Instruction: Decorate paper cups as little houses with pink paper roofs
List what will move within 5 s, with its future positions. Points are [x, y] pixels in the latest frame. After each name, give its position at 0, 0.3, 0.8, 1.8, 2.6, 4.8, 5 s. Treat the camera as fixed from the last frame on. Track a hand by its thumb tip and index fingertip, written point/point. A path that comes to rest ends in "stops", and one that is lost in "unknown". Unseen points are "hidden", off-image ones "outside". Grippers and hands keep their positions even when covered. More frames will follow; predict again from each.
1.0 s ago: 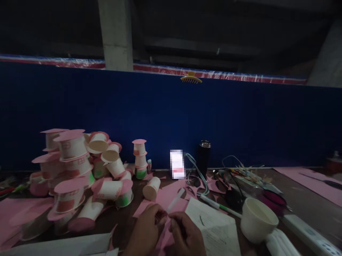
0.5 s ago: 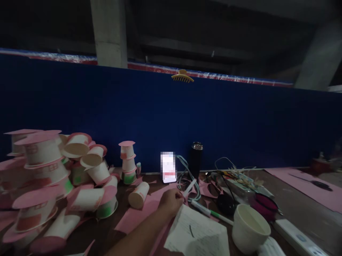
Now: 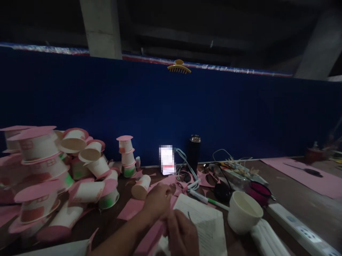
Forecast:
pink paper sheet with circular cutouts: [144, 213] [144, 213] [144, 213] [144, 213] [147, 230] [124, 234] [124, 234]
white printed paper sheet: [203, 224] [203, 224] [203, 224] [204, 244] [203, 253] [199, 240] [199, 240]
left hand: [170, 194]/[172, 195] [143, 236]/[147, 241] [134, 234]/[139, 235] [185, 253]/[187, 246] [155, 201]/[156, 204] unknown

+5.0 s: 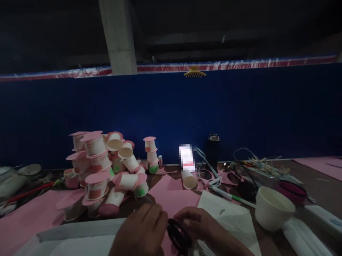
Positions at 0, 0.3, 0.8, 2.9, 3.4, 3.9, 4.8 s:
pink paper sheet with circular cutouts: [172, 200] [172, 200] [168, 207] [173, 177] [156, 183] [155, 177] [139, 176]
black-handled scissors: hidden [180, 213] [192, 197] [204, 198] [203, 194] [206, 193] [179, 204]
right hand: [181, 220]/[176, 220] [180, 211]/[174, 209] [191, 198]/[184, 194] [195, 193]/[202, 196] [194, 189]/[195, 188] [197, 190]/[200, 185] [176, 213]/[173, 206]

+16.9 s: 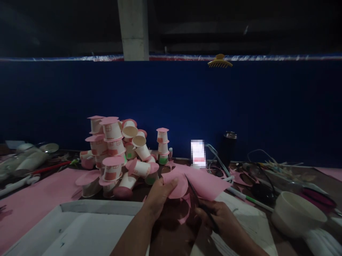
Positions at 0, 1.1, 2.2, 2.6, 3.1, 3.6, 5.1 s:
pink paper sheet with circular cutouts: [195, 182] [197, 185] [201, 187] [202, 187] [202, 188] [200, 185] [204, 182]
left hand: [179, 179]/[181, 176] [184, 186]/[185, 184] [183, 188]/[185, 186] [181, 189]/[183, 184] [180, 189]/[183, 184] [180, 187]/[182, 181] [185, 184]/[182, 199]
right hand: [194, 210]/[193, 216] [194, 211]/[186, 204] [195, 211]/[184, 200] [195, 211]/[185, 204] [194, 211]/[187, 210] [195, 212]/[185, 207] [194, 207]/[187, 196]

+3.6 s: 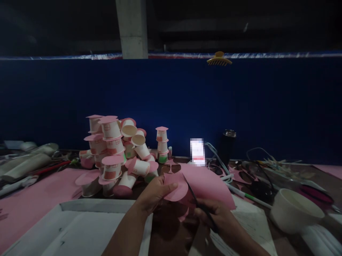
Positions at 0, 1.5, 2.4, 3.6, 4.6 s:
left hand: [179, 185]/[181, 179] [184, 182]/[181, 197] [185, 184]/[182, 192] unknown
right hand: [194, 210]/[184, 205] [194, 205]/[186, 194] [194, 203]/[187, 194] [194, 203]/[188, 199] [195, 204]/[189, 199]

